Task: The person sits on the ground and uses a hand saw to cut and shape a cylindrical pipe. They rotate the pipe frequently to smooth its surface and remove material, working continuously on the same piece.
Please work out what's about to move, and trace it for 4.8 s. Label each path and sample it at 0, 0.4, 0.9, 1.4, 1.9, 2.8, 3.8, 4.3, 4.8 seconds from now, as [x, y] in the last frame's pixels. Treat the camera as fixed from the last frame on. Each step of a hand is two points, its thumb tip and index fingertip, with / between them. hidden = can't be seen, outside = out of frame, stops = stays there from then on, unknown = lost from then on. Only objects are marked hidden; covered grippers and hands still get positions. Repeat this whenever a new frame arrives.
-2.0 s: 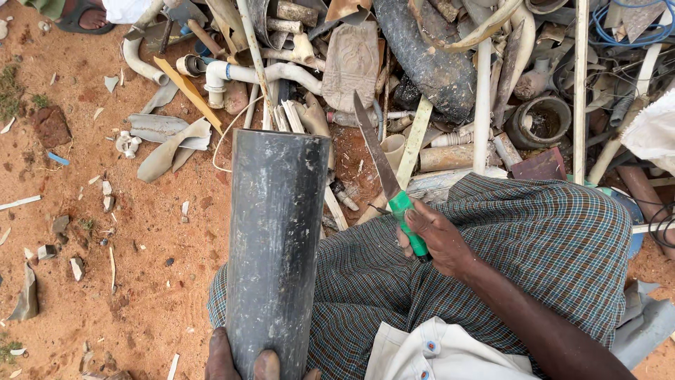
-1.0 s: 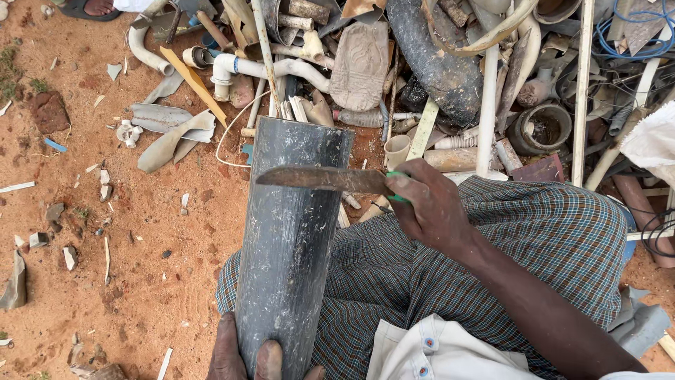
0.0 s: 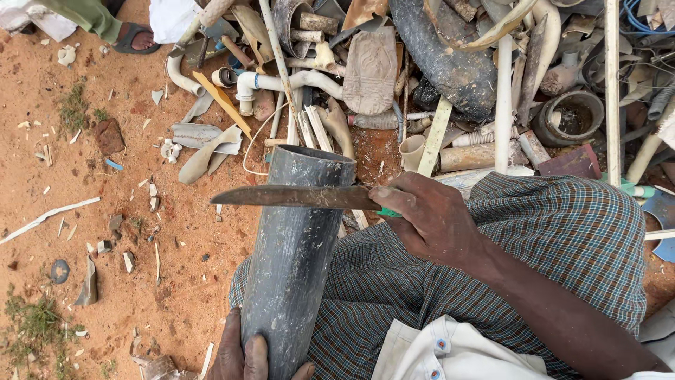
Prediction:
dark gray pipe: [293, 264] [305, 265] [292, 270] [274, 259] [246, 249] [175, 244] [579, 139] outside outside
green-handled knife: [337, 197] [389, 128] [403, 151] [311, 257] [287, 259] [375, 184] [632, 101] outside outside
left hand: [303, 359]/[250, 325] [266, 331]/[244, 304] [255, 347]/[222, 321] [258, 351]/[229, 314] [206, 330]/[195, 292] [206, 322]/[159, 267] [585, 139]/[556, 89] outside outside
right hand: [395, 210]/[390, 185] [405, 178]/[407, 140] [392, 197]/[393, 159] [358, 257]/[353, 238] [336, 253]/[331, 233] [359, 218]/[374, 175] [564, 127]/outside outside outside

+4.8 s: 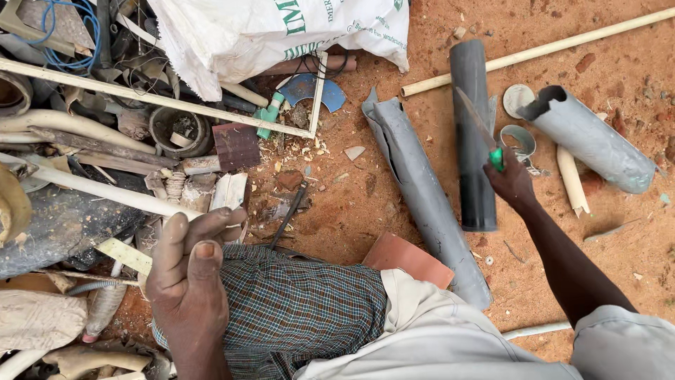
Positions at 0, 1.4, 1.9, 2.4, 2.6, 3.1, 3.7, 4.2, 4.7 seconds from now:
green-handled knife: [487, 139] [157, 176] outside outside outside outside outside outside outside
left hand: [205, 244]/[182, 203] outside/[69, 350] outside/[50, 339] outside outside outside outside/[140, 366] [198, 242]/[180, 248] [180, 237]/[165, 247]
right hand: [481, 161]/[493, 149] [187, 218]/[163, 191] outside outside outside outside outside outside outside

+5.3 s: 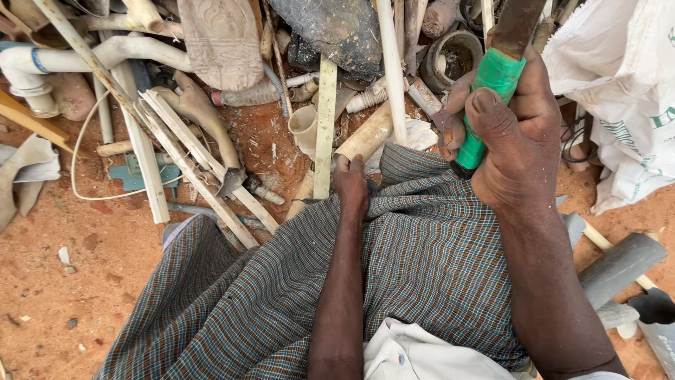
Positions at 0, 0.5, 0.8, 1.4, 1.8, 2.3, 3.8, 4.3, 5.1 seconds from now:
green-handled knife: [508, 44] [461, 60] [416, 110] [384, 147] [370, 121] [344, 140] [351, 197] [361, 200] [337, 198]
beige pipe with crusty broken end: [367, 136] [297, 155] [292, 174] [306, 184] [309, 227] [247, 288] [153, 243] [200, 240] [183, 227]
left hand: [358, 158]/[361, 160] [228, 178]/[232, 164] [210, 186]/[218, 167] [239, 174]/[252, 152] [206, 205]/[222, 158] [178, 263]/[205, 170] [124, 249]/[143, 208] [187, 223]/[175, 197] [191, 219]/[201, 175]
right hand: [485, 110]/[497, 63] [437, 105]/[452, 46] [404, 149]/[413, 91] [369, 182]/[378, 121] [368, 184]/[374, 123] [349, 209]/[334, 168] [397, 221]/[369, 193] [390, 219]/[370, 191] [364, 220]/[343, 195]

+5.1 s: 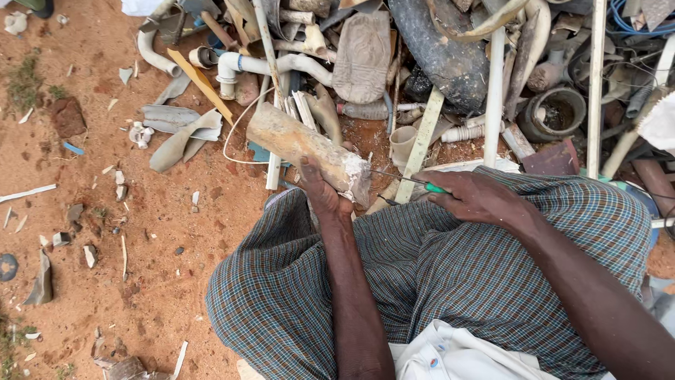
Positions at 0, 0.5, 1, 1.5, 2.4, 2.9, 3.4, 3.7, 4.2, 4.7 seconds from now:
green-handled knife: [413, 180] [370, 190] [394, 176] [379, 201] [396, 197] [396, 194] [376, 209] [387, 179] [391, 189] [418, 182]
beige pipe with crusty broken end: [308, 151] [289, 160] [289, 156] [291, 153] [298, 154] [290, 152] [297, 155] [295, 154] [288, 153] [283, 159]
left hand: [303, 163]/[312, 143] [284, 166]/[289, 152] [279, 167]/[289, 150] [281, 162]/[293, 146] [287, 160]/[292, 152] [282, 162]/[285, 152] [280, 166]/[293, 145] [283, 164]/[288, 150] [282, 169]/[289, 146] [286, 167]/[277, 157]
right hand: [433, 203]/[419, 180] [400, 217]/[383, 188] [410, 198]/[394, 172] [393, 217]/[388, 207] [402, 206]/[395, 186] [404, 207]/[396, 191] [395, 223]/[386, 205] [406, 198]/[399, 178] [399, 209]/[390, 189] [429, 200]/[422, 187]

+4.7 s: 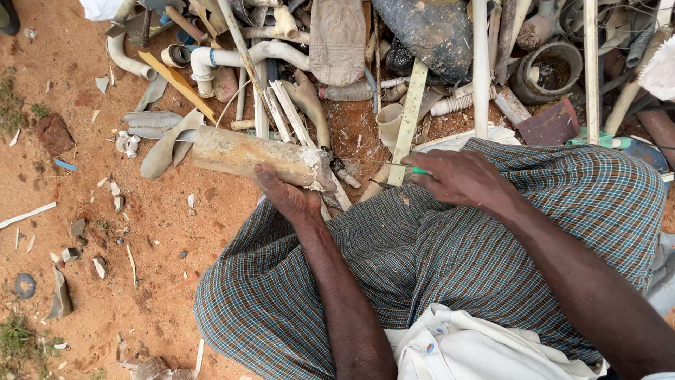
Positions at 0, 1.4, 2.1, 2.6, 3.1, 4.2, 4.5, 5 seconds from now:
green-handled knife: [403, 167] [402, 157] [367, 164] [359, 183] [360, 183] [384, 156] [382, 129] [366, 181]
beige pipe with crusty broken end: [262, 159] [368, 162] [327, 145] [312, 168] [311, 167] [349, 160] [345, 165] [333, 168]
left hand: [264, 168]/[257, 157] [355, 156]/[359, 151] [325, 162]/[307, 136] [320, 188]/[298, 168] [310, 186]/[291, 167] [336, 173]/[334, 150] [330, 181]/[330, 151] [328, 180]/[322, 161]
right hand: [416, 184]/[409, 171] [409, 168]/[399, 146] [393, 189]/[383, 159] [385, 197]/[371, 171] [386, 197]/[373, 170] [399, 173]/[386, 147] [398, 161]/[389, 134] [395, 182]/[376, 156]

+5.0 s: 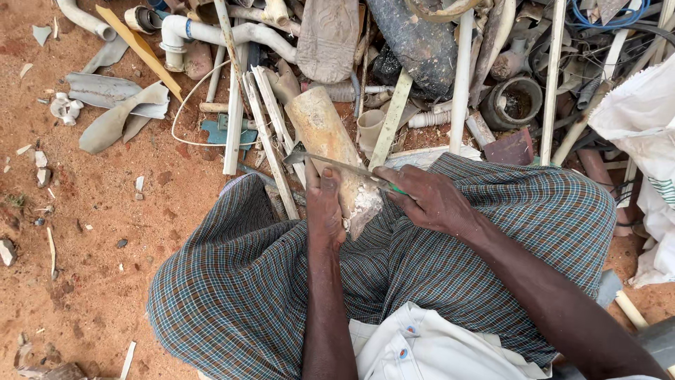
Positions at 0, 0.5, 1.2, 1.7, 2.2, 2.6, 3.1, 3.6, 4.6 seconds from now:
green-handled knife: [364, 175] [377, 136] [402, 145] [414, 154] [370, 168] [372, 161] [382, 127] [384, 149] [473, 92]
beige pipe with crusty broken end: [332, 156] [336, 158] [362, 164] [365, 171] [341, 159] [340, 156] [330, 151] [313, 153] [392, 148]
left hand: [330, 167]/[318, 148] [322, 170]/[314, 145] [365, 165]/[336, 149] [370, 172]/[345, 155] [347, 160]/[316, 148] [351, 160]/[319, 145] [339, 165]/[304, 147] [333, 166]/[296, 150] [349, 170]/[359, 160]
right hand: [393, 180]/[378, 151] [383, 168]/[376, 140] [397, 161]/[390, 133] [412, 161]/[406, 129] [402, 179]/[389, 149] [396, 171]/[389, 142] [398, 162]/[398, 126] [391, 175]/[393, 144] [449, 123]/[460, 95]

